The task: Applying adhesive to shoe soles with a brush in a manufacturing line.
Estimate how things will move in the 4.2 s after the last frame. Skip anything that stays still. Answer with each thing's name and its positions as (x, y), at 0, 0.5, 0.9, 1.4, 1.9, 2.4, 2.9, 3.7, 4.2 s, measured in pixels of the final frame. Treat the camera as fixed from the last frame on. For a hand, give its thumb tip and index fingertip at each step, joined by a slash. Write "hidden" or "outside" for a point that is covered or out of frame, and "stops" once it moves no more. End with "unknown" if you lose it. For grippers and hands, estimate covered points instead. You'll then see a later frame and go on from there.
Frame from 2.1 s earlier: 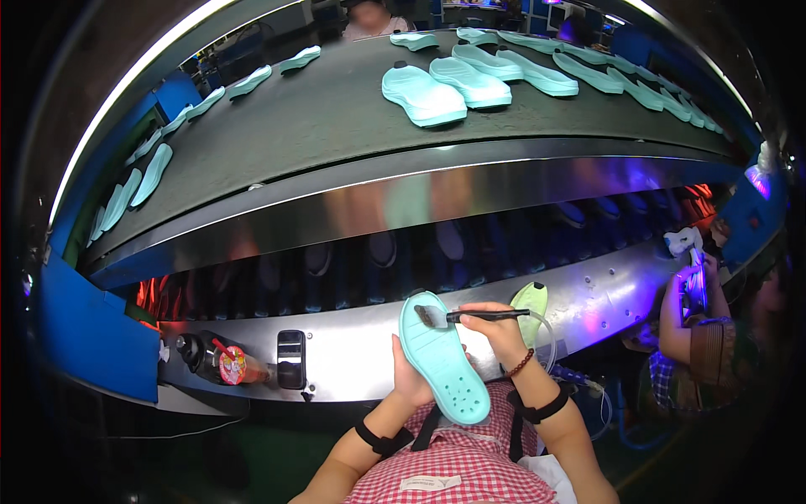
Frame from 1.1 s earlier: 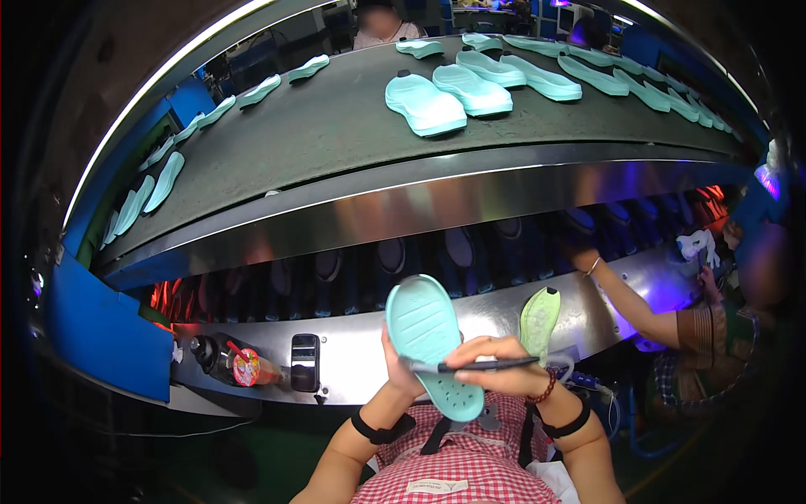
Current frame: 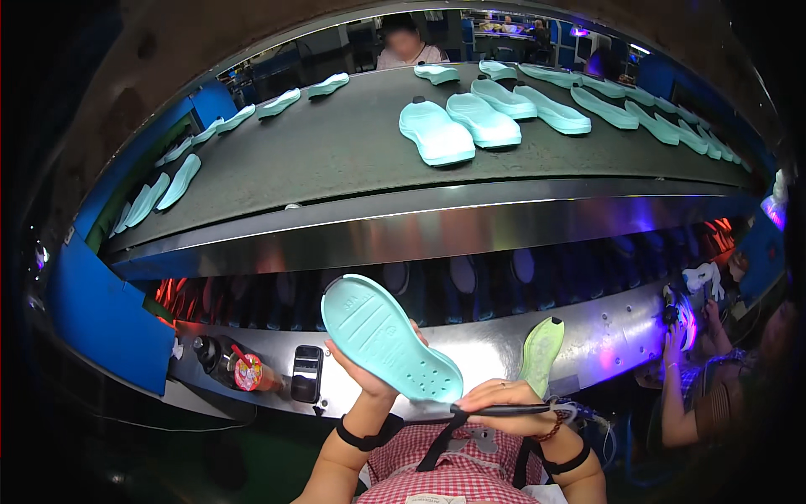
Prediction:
black-handled glue brush: (481, 412) (486, 378) (476, 406) (481, 406) (487, 406) (508, 405) (482, 392) (460, 379) (486, 399)
turquoise shoe sole: (389, 340) (403, 317) (463, 331) (477, 353) (448, 378) (431, 376) (420, 371) (400, 344) (402, 341)
left hand: (324, 340)/(391, 306) (357, 343)/(421, 316) (418, 354)/(448, 340) (453, 351)/(471, 355) (418, 368)/(443, 370) (382, 373)/(419, 368) (369, 341)/(433, 335) (350, 332)/(396, 305) (346, 344)/(392, 303)
right hand: (478, 418)/(470, 404) (486, 388)/(478, 375) (470, 417)/(458, 403) (462, 405)/(455, 391) (483, 418)/(466, 413) (502, 412)/(491, 401) (475, 402)/(471, 387) (448, 395)/(442, 381) (452, 410)/(444, 401)

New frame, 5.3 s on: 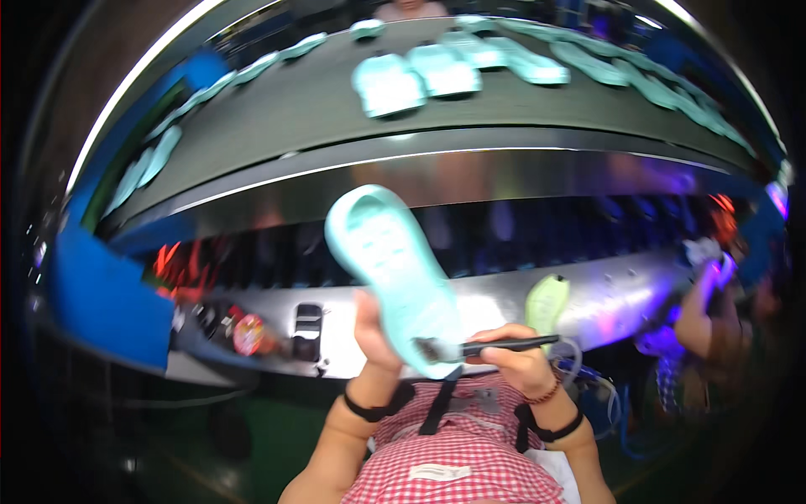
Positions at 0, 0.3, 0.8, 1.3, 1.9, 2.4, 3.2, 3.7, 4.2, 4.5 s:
black-handled glue brush: (489, 346) (474, 374) (486, 355) (497, 380) (517, 361) (512, 306) (465, 336) (490, 317) (558, 311) (532, 322)
turquoise shoe sole: (397, 280) (404, 279) (426, 265) (473, 327) (451, 336) (447, 316) (410, 286) (405, 279) (267, 204) (169, 148)
left hand: (343, 300)/(406, 269) (362, 313)/(413, 285) (371, 301)/(418, 277) (439, 317)/(466, 317) (432, 329)/(446, 327) (419, 315)/(446, 314) (397, 295)/(402, 283) (397, 296)/(391, 282) (205, 242)/(250, 208) (239, 125)/(241, 116)
right hand: (484, 357)/(475, 343) (467, 375)/(460, 360) (475, 378)/(467, 366) (489, 390)/(471, 385) (523, 365)/(503, 358) (502, 311)/(498, 297) (452, 361)/(428, 346) (476, 339)/(458, 319) (558, 317)/(552, 290) (526, 319)/(526, 283)

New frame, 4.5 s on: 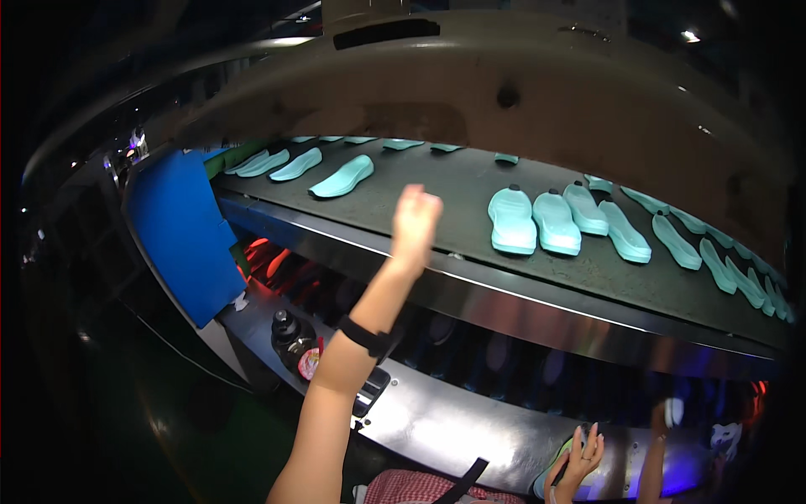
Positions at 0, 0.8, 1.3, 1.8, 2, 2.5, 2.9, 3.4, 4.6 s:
black-handled glue brush: (569, 460) (578, 449) (541, 458) (573, 453) (555, 448) (558, 431) (529, 481) (558, 460) (566, 465)
turquoise shoe sole: (511, 220) (449, 401) (492, 446) (497, 440) (504, 448) (510, 454) (495, 426) (510, 443) (495, 401)
left hand: (433, 206)/(429, 194) (441, 411)/(479, 401) (484, 464)/(505, 448) (469, 414)/(517, 432) (476, 418)/(526, 437) (490, 424)/(536, 438) (471, 400)/(508, 406) (492, 411)/(537, 420) (456, 393)/(519, 382)
right hand: (566, 457)/(581, 429) (557, 462)/(555, 439) (506, 472)/(503, 456) (565, 459)/(568, 444) (552, 451)/(553, 440) (554, 431)/(553, 423) (520, 485)/(518, 476) (543, 465)/(542, 454) (545, 484)/(547, 468)

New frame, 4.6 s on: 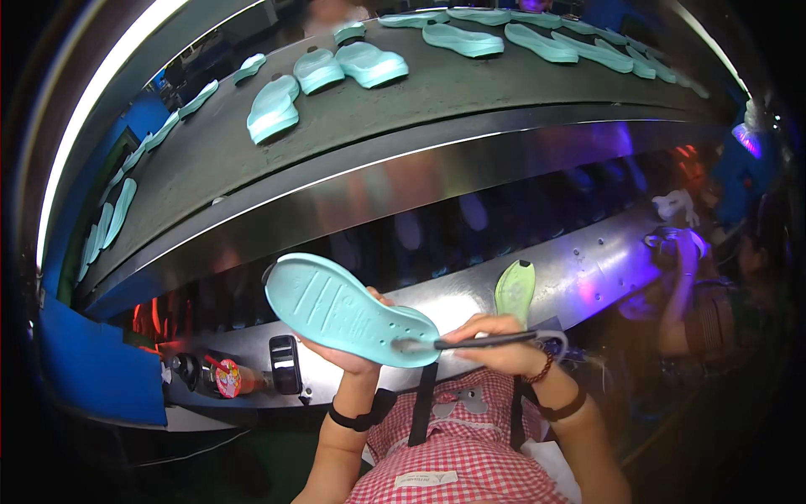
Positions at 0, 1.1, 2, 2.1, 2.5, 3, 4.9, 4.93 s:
black-handled glue brush: (466, 343) (460, 351) (457, 340) (457, 344) (468, 334) (456, 352) (487, 324) (480, 333)
turquoise shoe sole: (350, 312) (354, 320) (357, 319) (358, 319) (365, 299) (374, 269) (442, 330) (439, 329)
left hand: (293, 335)/(343, 286) (302, 329)/(346, 290) (304, 332)/(345, 287) (304, 331)/(346, 286) (319, 328)/(355, 277) (353, 325)/(393, 285) (383, 304)/(447, 290) (381, 304)/(444, 289)
right hand: (457, 375)/(444, 358) (450, 370)/(440, 356) (450, 352)/(441, 340) (450, 353)/(441, 341) (462, 342)/(450, 331) (451, 367)/(440, 349) (480, 341)/(474, 328) (476, 346)/(470, 335)

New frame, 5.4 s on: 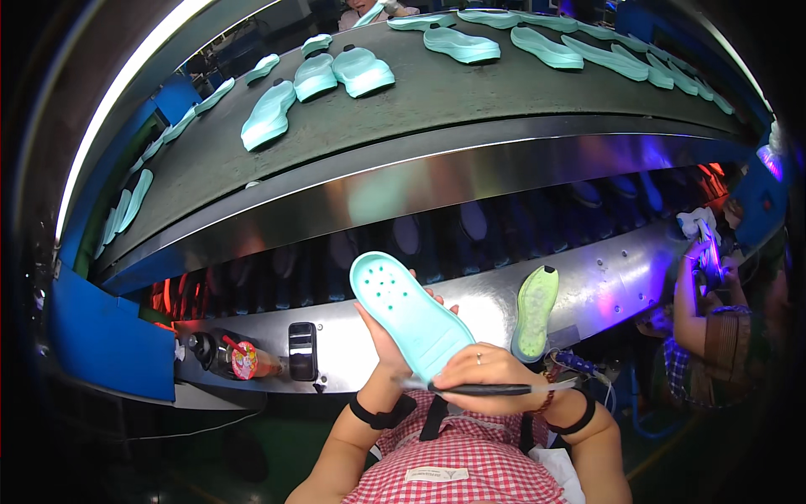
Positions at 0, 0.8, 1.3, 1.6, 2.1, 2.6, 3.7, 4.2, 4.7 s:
black-handled glue brush: (466, 388) (500, 338) (504, 347) (508, 396) (522, 391) (534, 361) (531, 318) (548, 310) (529, 309)
turquoise shoe sole: (412, 319) (417, 270) (429, 259) (459, 265) (484, 337) (468, 324) (156, 175) stops
turquoise shoe sole: (268, 115) (268, 115) (268, 115) (268, 115) (268, 115) (268, 115) (268, 115) (268, 115) (324, 95)
turquoise shoe sole: (315, 76) (315, 76) (315, 76) (315, 76) (315, 76) (315, 76) (315, 76) (315, 76) (367, 66)
left hand: (356, 300)/(417, 273) (370, 309)/(426, 271) (383, 299)/(435, 272) (404, 286)/(454, 273) (462, 325)/(479, 330) (445, 323)/(464, 318) (213, 280)/(307, 293) (327, 210)/(367, 214) (290, 122)/(298, 94)
right hand: (457, 387)/(447, 375) (500, 345)/(491, 333) (492, 368)/(481, 350) (498, 404)/(484, 392) (526, 391)/(500, 390) (531, 369)/(513, 358) (535, 319)/(527, 309) (549, 310)/(540, 304) (528, 327)/(527, 314)

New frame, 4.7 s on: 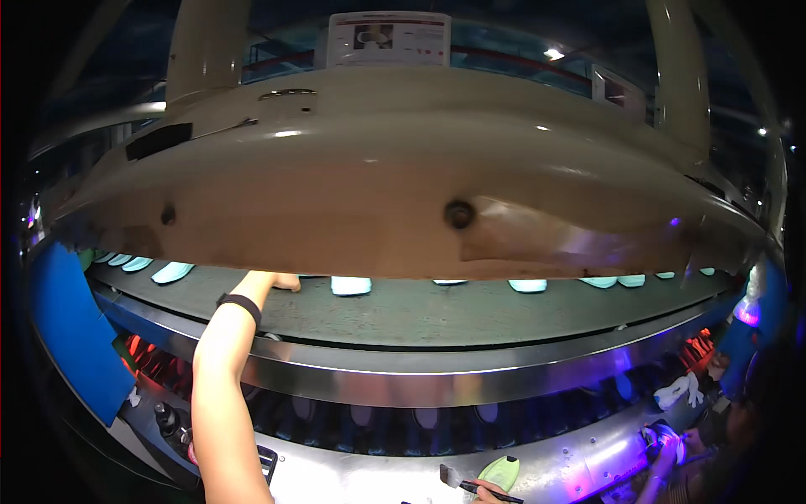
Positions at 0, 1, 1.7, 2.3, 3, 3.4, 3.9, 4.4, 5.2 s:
black-handled glue brush: (481, 489) (498, 496) (516, 492) (461, 466) (451, 492) outside outside outside outside
turquoise shoe sole: (336, 273) (472, 284) (350, 462) (425, 495) (425, 491) (422, 486) (401, 462) (379, 455) (447, 455)
turquoise shoe sole: (379, 256) (507, 281) (490, 275) stops
turquoise shoe sole: (351, 285) (558, 281) (535, 278) stops
left hand: (306, 281)/(319, 258) (459, 298)/(466, 287) (313, 469)/(366, 462) (393, 471)/(441, 475) (389, 460)/(439, 463) (388, 458)/(434, 458) (351, 447)/(412, 440) (316, 447)/(384, 427) (393, 471)/(428, 463)
right hand: (477, 503)/(479, 492) (496, 501)/(488, 495) (509, 495)/(510, 486) (450, 467)/(450, 461) (438, 495)/(437, 484) outside/(439, 502) outside outside outside

